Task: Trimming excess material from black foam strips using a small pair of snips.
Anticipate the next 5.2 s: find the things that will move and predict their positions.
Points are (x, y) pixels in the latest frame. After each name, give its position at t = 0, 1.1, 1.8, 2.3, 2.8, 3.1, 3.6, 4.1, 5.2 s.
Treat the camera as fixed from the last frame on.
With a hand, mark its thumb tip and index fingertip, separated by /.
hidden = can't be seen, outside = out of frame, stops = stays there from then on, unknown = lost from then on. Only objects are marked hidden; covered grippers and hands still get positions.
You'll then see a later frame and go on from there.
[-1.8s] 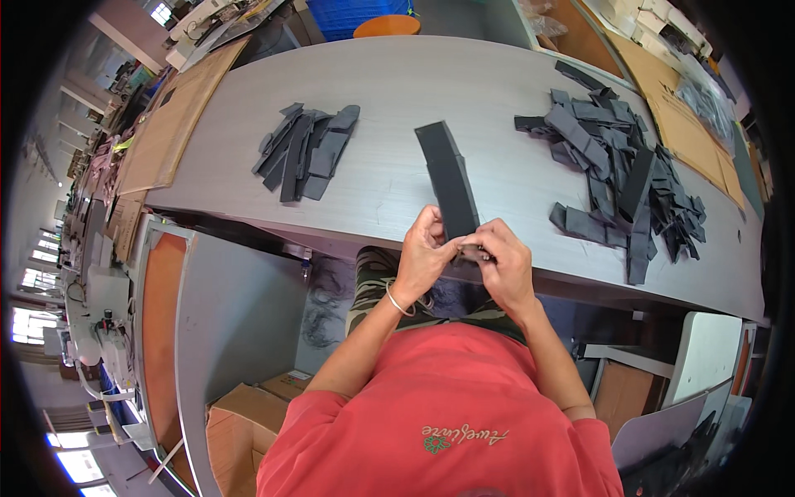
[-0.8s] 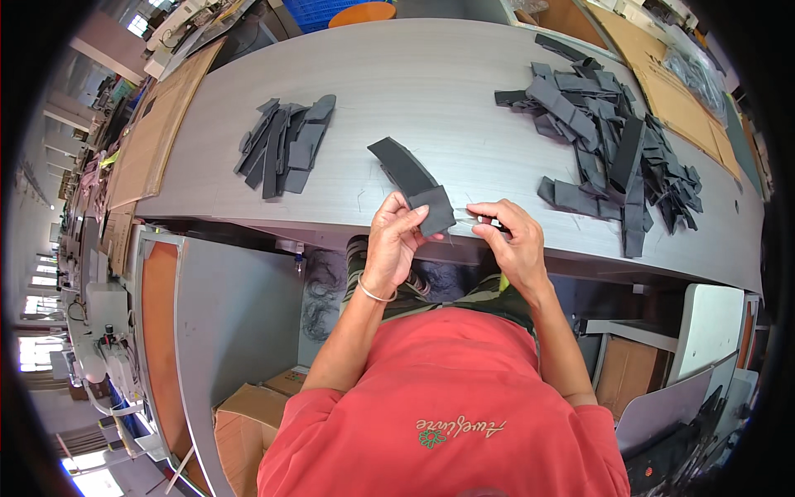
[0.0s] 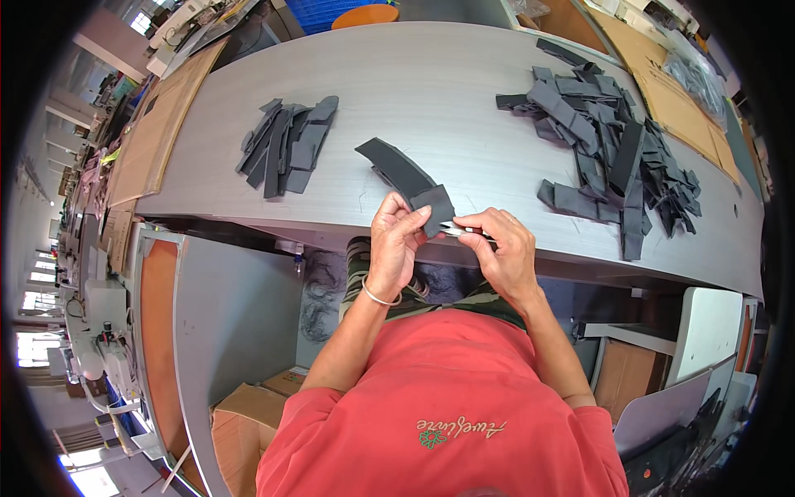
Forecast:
black and grey fabric strip: (407, 180) (392, 183) (432, 188) (454, 262) (439, 271) (438, 273) (451, 260) (459, 247) (427, 200)
small snips with yellow ribbon: (467, 230) (454, 235) (480, 233) (510, 202) (487, 199) (485, 200) (499, 183) (537, 195) (472, 230)
left hand: (424, 204)/(411, 209) (420, 204)/(402, 217) (437, 201)/(425, 217) (454, 208)/(455, 188) (436, 208)/(439, 191) (434, 211)/(437, 193) (436, 214)/(453, 196) (447, 263)/(457, 215) (411, 182)/(416, 174)
right hand: (462, 236)/(461, 224) (456, 241)/(445, 232) (481, 229)/(470, 212) (485, 193)/(475, 185) (481, 208)/(477, 187) (480, 207)/(476, 193) (475, 183)/(476, 186) (504, 193)/(496, 203) (458, 234)/(455, 218)

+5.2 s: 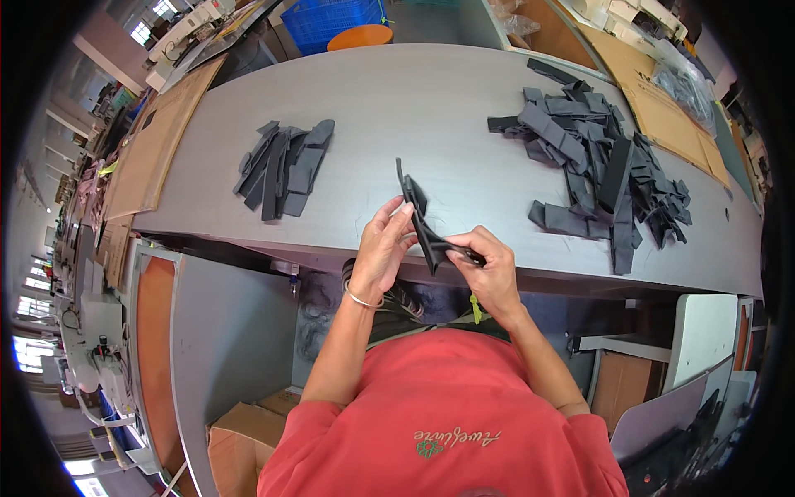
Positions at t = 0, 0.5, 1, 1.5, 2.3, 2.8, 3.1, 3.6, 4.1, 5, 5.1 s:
black and grey fabric strip: (421, 224) (415, 230) (399, 218) (406, 218) (407, 218) (402, 216) (409, 229) (427, 253) (427, 253) (424, 264) (425, 267)
small snips with yellow ribbon: (465, 252) (468, 253) (488, 232) (470, 243) (448, 235) (448, 237) (471, 228) (459, 225) (461, 225) (466, 213) (460, 216)
left hand: (406, 207)/(410, 198) (403, 215)/(403, 221) (411, 233)/(402, 214) (429, 249)/(404, 217) (433, 250)/(407, 221) (431, 243)/(412, 208) (410, 223)/(390, 203) (427, 240)/(417, 205) (426, 240)/(418, 205) (430, 255)/(425, 207) (431, 261)/(432, 213)
right hand: (452, 256)/(448, 241) (462, 257)/(451, 236) (473, 246)/(478, 216) (464, 240)/(463, 233) (453, 242)/(446, 226) (452, 238)/(445, 232) (476, 234)/(463, 227) (472, 228)/(457, 215) (474, 230)/(459, 218) (474, 215)/(464, 203) (469, 217)/(458, 205)

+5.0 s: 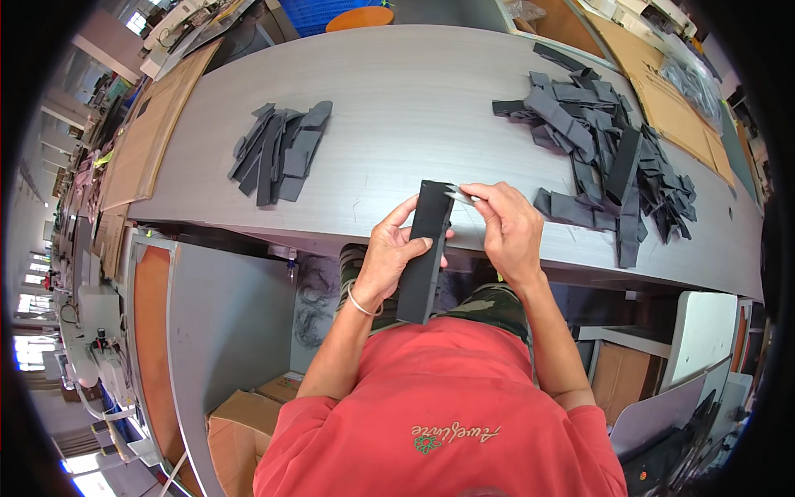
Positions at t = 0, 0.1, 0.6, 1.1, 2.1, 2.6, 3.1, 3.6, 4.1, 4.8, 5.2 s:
black and grey fabric strip: (425, 251) (425, 254) (420, 254) (420, 234) (438, 222) (437, 243) (435, 251) (436, 244) (416, 238) (415, 234) (438, 247)
small snips with yellow ribbon: (470, 199) (463, 202) (484, 201) (449, 245) (490, 220) (482, 223) (486, 221) (485, 232) (467, 250) (459, 228) (476, 211)
left hand: (431, 241)/(426, 192) (432, 248)/(433, 198) (416, 221)/(433, 221) (423, 222)/(417, 184) (447, 226)/(448, 208) (441, 235)/(450, 203) (448, 243)/(456, 218) (449, 244)/(455, 212) (418, 234)/(421, 197) (425, 234)/(423, 198) (450, 261)/(434, 221)
right hand: (477, 201)/(468, 188) (473, 203)/(461, 190) (489, 204)/(479, 192) (458, 247)/(447, 236) (486, 229)/(479, 210) (467, 229)/(461, 223) (465, 228)/(467, 229) (473, 237)/(472, 231) (452, 266)/(446, 236) (460, 232)/(456, 220) (462, 216)/(461, 210)

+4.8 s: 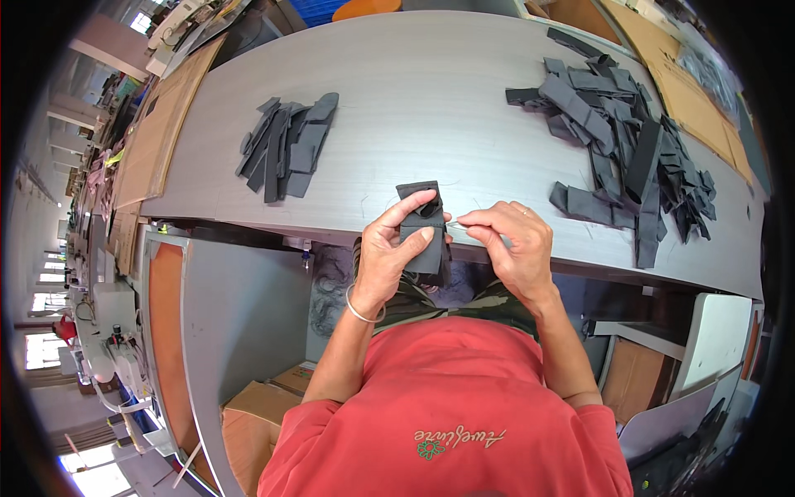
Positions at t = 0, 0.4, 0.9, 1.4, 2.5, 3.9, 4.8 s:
black and grey fabric strip: (424, 232) (448, 246) (444, 249) (425, 235) (463, 242) (443, 232) (443, 212)
small snips with yellow ribbon: (470, 226) (487, 208) (485, 211) (492, 212) (484, 245) (486, 271) (471, 233)
left hand: (433, 232)/(432, 194) (459, 261)/(443, 219) (436, 223)/(434, 233) (412, 214)/(411, 237) (448, 221)/(451, 235) (425, 205)/(438, 212) (437, 235)/(439, 207)
right hand: (470, 230)/(466, 218) (473, 213)/(471, 207) (464, 215)/(463, 215) (488, 218)/(484, 203) (478, 247)/(466, 225) (470, 243)/(458, 233) (473, 238)/(468, 224)

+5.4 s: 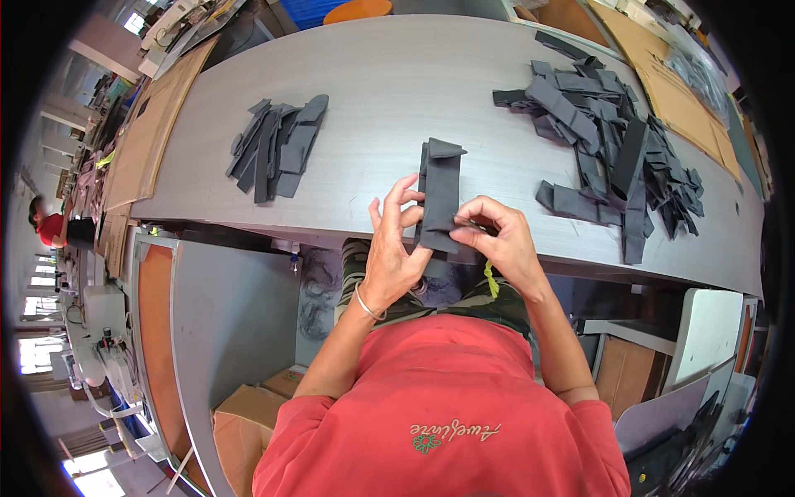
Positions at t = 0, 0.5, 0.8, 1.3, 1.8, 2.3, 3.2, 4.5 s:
black and grey fabric strip: (441, 205) (438, 205) (433, 202) (416, 202) (430, 204) (433, 202) (437, 208) (442, 213)
small snips with yellow ribbon: (479, 227) (478, 250) (469, 247) (472, 207) (463, 214) (451, 216) (446, 222) (475, 213)
left hand: (430, 239)/(411, 180) (431, 220)/(439, 207) (443, 217)/(439, 207) (425, 223)/(419, 204) (434, 228)/(430, 209) (435, 235)/(433, 222) (436, 245)/(436, 227) (436, 199)/(430, 172)
right hand: (449, 238)/(451, 221) (455, 259)/(461, 250) (451, 258)/(456, 249) (468, 216)/(461, 197) (462, 219)/(459, 205) (453, 223)/(447, 207) (451, 225)/(447, 213) (457, 220)/(453, 186)

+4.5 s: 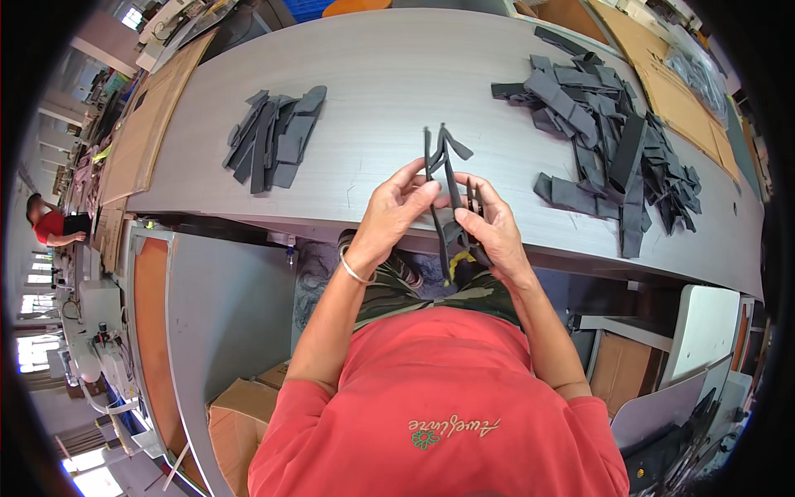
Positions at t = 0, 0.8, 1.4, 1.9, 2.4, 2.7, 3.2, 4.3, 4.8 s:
small snips with yellow ribbon: (475, 203) (478, 213) (470, 215) (470, 216) (468, 214) (463, 220) hidden hidden (471, 219)
left hand: (436, 187)/(430, 162) (440, 187)/(437, 165) (446, 191)/(438, 168) (444, 191)/(439, 167) (438, 198)/(439, 169) (438, 199)/(441, 169) (442, 202)/(443, 168) (438, 199)/(440, 168) (436, 198)/(437, 167)
right hand: (457, 209)/(453, 176) (478, 217)/(478, 205) (476, 220)/(471, 212) (478, 217)/(474, 213) (477, 217)/(470, 207) (469, 219)/(459, 212) (466, 218)/(454, 212) (454, 222)/(452, 217) (461, 224)/(460, 206)

